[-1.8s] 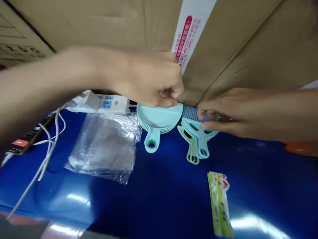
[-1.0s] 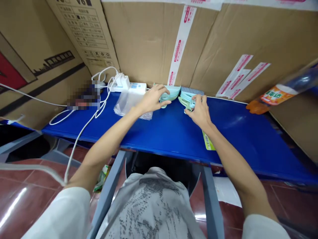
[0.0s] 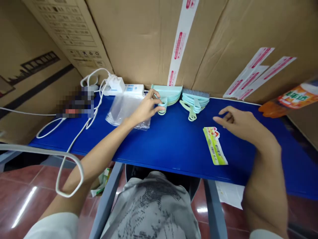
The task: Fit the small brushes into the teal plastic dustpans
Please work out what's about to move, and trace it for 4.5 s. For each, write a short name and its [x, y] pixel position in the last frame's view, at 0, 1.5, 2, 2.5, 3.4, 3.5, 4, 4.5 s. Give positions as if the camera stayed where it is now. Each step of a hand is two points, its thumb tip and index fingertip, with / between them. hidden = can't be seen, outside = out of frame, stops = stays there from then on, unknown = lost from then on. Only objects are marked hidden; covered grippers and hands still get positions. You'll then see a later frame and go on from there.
teal plastic dustpan: [167, 93] [167, 93] [167, 93] [169, 95] [181, 76] [191, 95] [160, 122] [158, 134]
teal plastic dustpan: hidden hidden hidden hidden [179, 81] [189, 101] [200, 140] [197, 141]
bunch of yellow-green label cards: [215, 145] [223, 146] [218, 151] stops
left hand: [165, 107]/[162, 108] [127, 101]/[116, 90] [130, 98]/[127, 91] [164, 106]/[162, 103] [174, 121]/[171, 119] [182, 139]/[178, 135] [146, 166]/[152, 160] [148, 171]/[146, 169]
right hand: [212, 120]/[216, 115] [217, 115]/[218, 112] [212, 110]/[211, 106] [191, 118]/[191, 102] [196, 108]/[199, 88] [207, 101]/[206, 85] [213, 130]/[211, 124] [216, 136]/[215, 135]

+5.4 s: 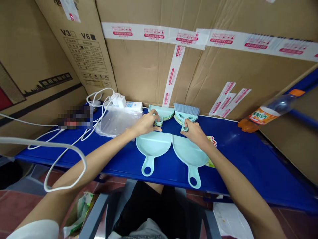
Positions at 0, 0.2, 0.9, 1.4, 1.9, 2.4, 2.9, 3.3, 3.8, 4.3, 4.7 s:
small teal brush: [186, 115] [184, 115] [184, 121] [184, 121] [184, 121] [184, 121] [184, 121] [179, 123] [188, 117] [153, 133] [144, 146]
bunch of yellow-green label cards: [212, 151] [212, 151] [212, 151] [209, 151] [205, 139] [203, 132] [205, 134] stops
left hand: [159, 128]/[158, 123] [158, 128]/[158, 126] [156, 120]/[158, 119] [158, 123]/[159, 125] [157, 123]/[158, 124] [157, 123]/[158, 124] [154, 120]/[155, 121] [149, 115]/[151, 116] [155, 119]/[157, 122] [145, 112]/[147, 112] [141, 110]/[143, 109]
right hand: [182, 132]/[183, 128] [183, 131]/[184, 127] [208, 137]/[212, 132] [210, 146]/[205, 137] unknown

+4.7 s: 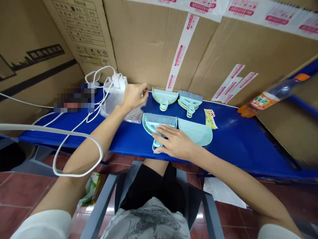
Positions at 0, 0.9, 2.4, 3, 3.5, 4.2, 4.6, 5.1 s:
teal plastic dustpan: [159, 126] [179, 91] [172, 103] [170, 103] [159, 129] [161, 127] stops
small teal brush: [160, 124] [180, 83] [175, 103] [172, 103] [160, 128] stops
left hand: [147, 93]/[149, 91] [153, 81]/[154, 86] [170, 102]/[168, 96] [167, 100]/[166, 95] [161, 121]/[163, 115] [177, 143]/[185, 119] [171, 141]/[182, 124] [178, 138]/[187, 131]
right hand: [154, 147]/[153, 134] [205, 95]/[205, 88] [191, 107]/[191, 105] [193, 107]/[190, 109] [193, 104]/[191, 115] [190, 112]/[190, 107] [192, 110]/[189, 106] [209, 98]/[206, 101]

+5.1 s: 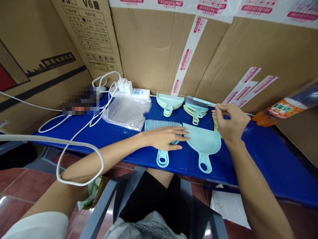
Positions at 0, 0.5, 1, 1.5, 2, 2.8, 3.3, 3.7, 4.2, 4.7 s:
teal plastic dustpan: [202, 141] [202, 141] [202, 141] [198, 138] [223, 103] [178, 102] [200, 136] [201, 143] stops
small teal brush: [201, 103] [197, 136] [195, 134] [198, 137] [224, 91] [207, 120] [201, 132] [200, 142] stops
left hand: [182, 148]/[192, 141] [182, 132]/[173, 134] [180, 130]/[169, 133] [179, 130]/[169, 132] [173, 108]/[171, 119] [172, 111]/[169, 104] [171, 119]/[174, 117] [174, 144]/[185, 132] [172, 144]/[187, 134] [179, 142]/[186, 131]
right hand: [218, 106]/[214, 109] [209, 174]/[204, 163] [216, 155]/[199, 139] [206, 160]/[198, 154] [246, 112]/[263, 104] [199, 111]/[204, 111] [215, 163]/[204, 157] [221, 161]/[201, 155] [191, 122]/[193, 119] [195, 122]/[193, 120]

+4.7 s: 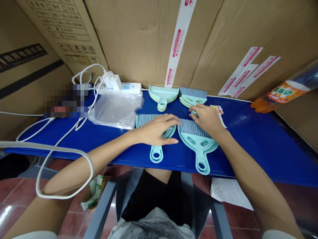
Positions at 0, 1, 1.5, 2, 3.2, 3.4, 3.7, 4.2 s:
bunch of yellow-green label cards: [219, 116] [219, 116] [219, 116] [219, 116] [220, 116] [220, 115] [221, 114] [215, 106]
left hand: [176, 137]/[183, 125] [160, 106]/[162, 108] stops
right hand: [192, 114]/[190, 111] [192, 113]/[191, 109] [194, 111]/[193, 103] [209, 114]/[217, 103] [214, 116]/[218, 101] [215, 117]/[219, 99] [214, 118]/[218, 99] [216, 110]/[211, 95]

